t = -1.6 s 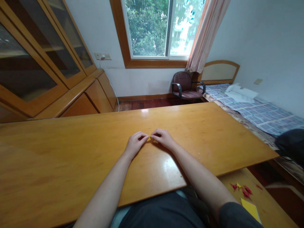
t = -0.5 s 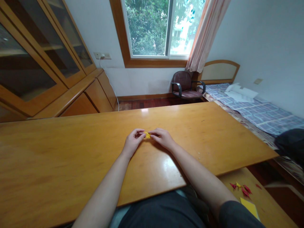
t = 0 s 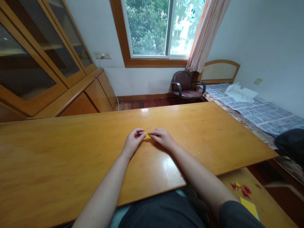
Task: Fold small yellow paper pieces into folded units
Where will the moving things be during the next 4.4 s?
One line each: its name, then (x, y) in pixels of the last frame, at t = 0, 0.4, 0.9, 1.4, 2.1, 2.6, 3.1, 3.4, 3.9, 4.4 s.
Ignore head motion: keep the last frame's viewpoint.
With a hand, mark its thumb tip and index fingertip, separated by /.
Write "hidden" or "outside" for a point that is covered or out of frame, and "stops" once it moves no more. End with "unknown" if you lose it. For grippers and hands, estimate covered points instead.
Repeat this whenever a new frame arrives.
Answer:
left hand: (145, 135)/(144, 131) (146, 135)/(144, 133) (145, 134)/(145, 134) (147, 136)/(146, 135) (147, 137)/(147, 138) (145, 135)/(145, 136) (147, 136)/(147, 138) (146, 136)/(146, 137) (148, 137)/(148, 136) (147, 137)/(148, 140)

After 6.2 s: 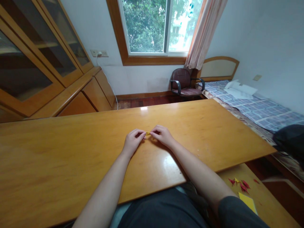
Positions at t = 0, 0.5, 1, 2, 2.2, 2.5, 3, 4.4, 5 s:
right hand: (150, 133)/(151, 135) (150, 134)/(151, 135) (152, 134)/(153, 136) (149, 137)/(150, 140) (149, 138)/(150, 141) (150, 136)/(151, 138) (150, 136)/(150, 137) stops

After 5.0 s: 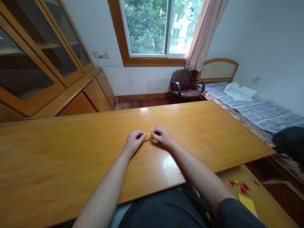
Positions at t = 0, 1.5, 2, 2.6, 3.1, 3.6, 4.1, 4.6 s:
left hand: (146, 135)/(145, 138) (148, 136)/(147, 139) (148, 136)/(147, 137) (145, 134)/(145, 132) (146, 135)/(145, 133) (146, 136)/(146, 132) (146, 136)/(147, 132) (147, 137)/(148, 135)
right hand: (152, 135)/(152, 136) (151, 136)/(152, 138) (152, 134)/(153, 136) (151, 135)/(150, 130) (150, 136)/(150, 134) stops

